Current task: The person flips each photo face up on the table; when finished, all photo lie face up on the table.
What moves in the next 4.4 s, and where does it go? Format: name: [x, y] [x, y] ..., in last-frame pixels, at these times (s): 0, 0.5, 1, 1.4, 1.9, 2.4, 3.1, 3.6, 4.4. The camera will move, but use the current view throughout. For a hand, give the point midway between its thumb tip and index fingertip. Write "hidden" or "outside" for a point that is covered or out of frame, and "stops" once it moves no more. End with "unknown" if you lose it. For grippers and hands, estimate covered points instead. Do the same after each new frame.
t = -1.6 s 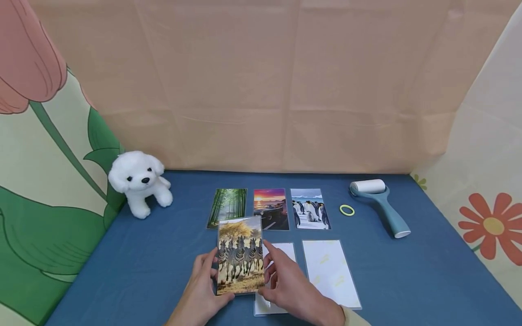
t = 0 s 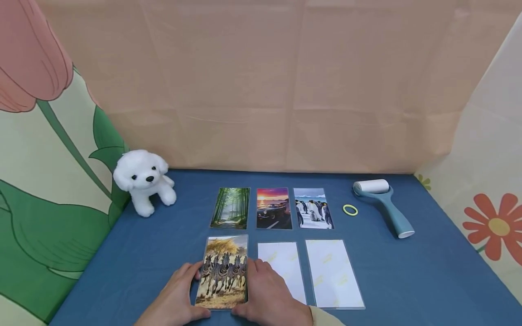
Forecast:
raccoon photo: [283, 270] [283, 270] [283, 270] [283, 270] [283, 270] [283, 270] [283, 270] [306, 273] [334, 266]
left hand: [206, 286] [203, 289] [204, 292] [206, 291] [237, 270] [256, 277] [257, 278] [260, 275] [278, 251]
right hand: [236, 285] [233, 290] [233, 291] [233, 288] [256, 271] [290, 270] [294, 291] [294, 290] [292, 261]

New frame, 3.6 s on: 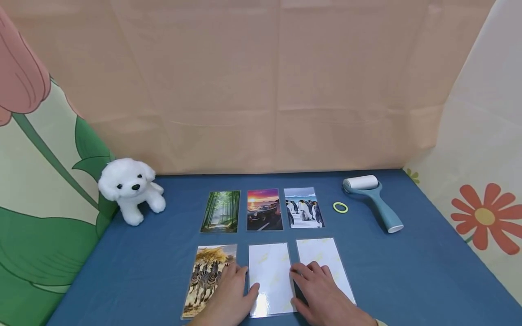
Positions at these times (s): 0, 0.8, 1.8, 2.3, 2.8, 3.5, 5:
raccoon photo: [271, 278] [284, 268] [293, 260] [284, 256] [276, 255] [274, 259] [267, 274]
left hand: [251, 277] [267, 253] [289, 282] [268, 271] [261, 269] [256, 276] [251, 294]
right hand: [286, 291] [282, 262] [295, 247] [296, 244] [292, 260] [288, 272] [280, 290]

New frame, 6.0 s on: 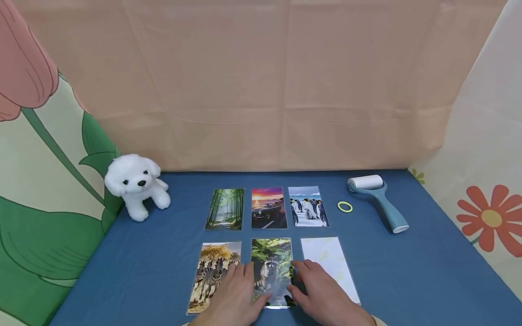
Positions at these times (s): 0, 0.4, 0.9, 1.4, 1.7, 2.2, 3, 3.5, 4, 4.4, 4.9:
fox photo: [330, 267] [330, 267] [330, 267] [330, 267] [330, 267] [334, 272] [347, 266] [358, 267] [363, 258] [359, 254] [351, 253]
left hand: [258, 281] [272, 277] [295, 276] [310, 273] [311, 274] [314, 270] [313, 247] [345, 274] [348, 277] [343, 272] [330, 265]
right hand: [285, 278] [296, 274] [317, 275] [335, 280] [339, 283] [340, 285] [336, 265] [342, 257] [351, 250] [354, 243] [357, 240]

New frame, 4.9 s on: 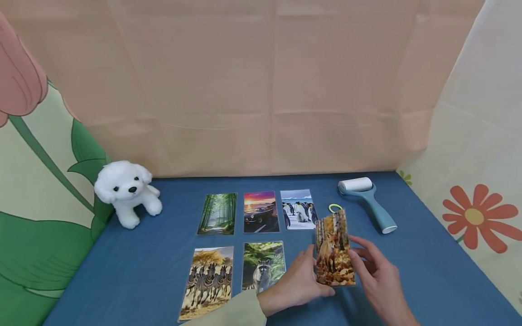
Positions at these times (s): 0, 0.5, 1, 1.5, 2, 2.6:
fox photo: [334, 250] [328, 250] [323, 252] [319, 261] [316, 268] [316, 270]
left hand: [321, 266] [312, 264] [304, 267] [301, 276] [302, 291] [302, 303]
right hand: [347, 241] [344, 247] [336, 263] [332, 276] [330, 283] [330, 286]

